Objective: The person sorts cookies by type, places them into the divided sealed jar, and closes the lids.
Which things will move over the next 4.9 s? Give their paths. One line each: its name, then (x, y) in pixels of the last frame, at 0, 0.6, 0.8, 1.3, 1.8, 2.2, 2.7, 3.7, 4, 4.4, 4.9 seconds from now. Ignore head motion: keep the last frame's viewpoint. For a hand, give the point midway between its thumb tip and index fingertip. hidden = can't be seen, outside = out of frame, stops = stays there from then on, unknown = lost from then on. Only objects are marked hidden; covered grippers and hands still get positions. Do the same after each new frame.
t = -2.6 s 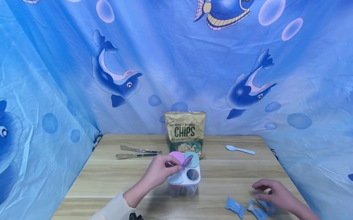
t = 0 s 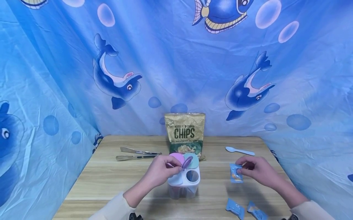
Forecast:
blue wrapped cookie packet: (236, 174) (202, 166) (197, 168) (193, 173) (192, 174) (191, 175) (190, 178) hidden hidden hidden hidden
right hand: (235, 169) (203, 164) (198, 165) (193, 171) (192, 173) (191, 174) (187, 178) (215, 175) (237, 181) (248, 195) (252, 206)

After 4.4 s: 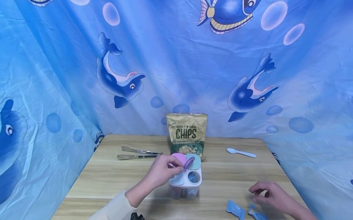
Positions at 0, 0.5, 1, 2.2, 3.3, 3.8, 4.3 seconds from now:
blue wrapped cookie packet: (257, 213) (257, 213) (256, 212) (259, 204) (206, 169) (198, 174) (197, 176)
right hand: (250, 197) (253, 208) (253, 213) (253, 200) (204, 165) (195, 171) (195, 175)

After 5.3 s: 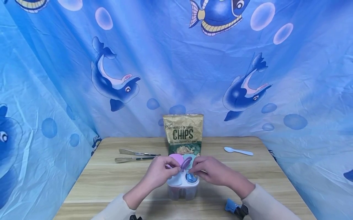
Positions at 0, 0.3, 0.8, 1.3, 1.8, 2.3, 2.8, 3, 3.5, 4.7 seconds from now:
blue wrapped cookie packet: (232, 207) (232, 207) (232, 207) (232, 207) (232, 207) (232, 207) (232, 207) (235, 210) (234, 208) (220, 179)
right hand: (189, 177) (188, 177) (194, 175) (216, 182) (234, 197) (240, 209) (240, 213) (239, 214) (237, 212) (222, 179)

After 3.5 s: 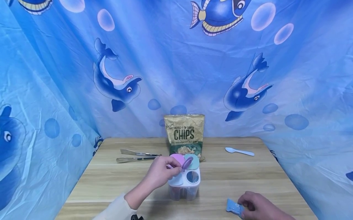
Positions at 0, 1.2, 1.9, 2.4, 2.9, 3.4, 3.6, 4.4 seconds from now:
blue wrapped cookie packet: (235, 208) (221, 179) (195, 170) (191, 174) (189, 174) (189, 174) hidden hidden
right hand: (238, 212) (223, 179) (198, 169) (192, 175) (185, 176) (189, 178) (190, 172) (186, 163)

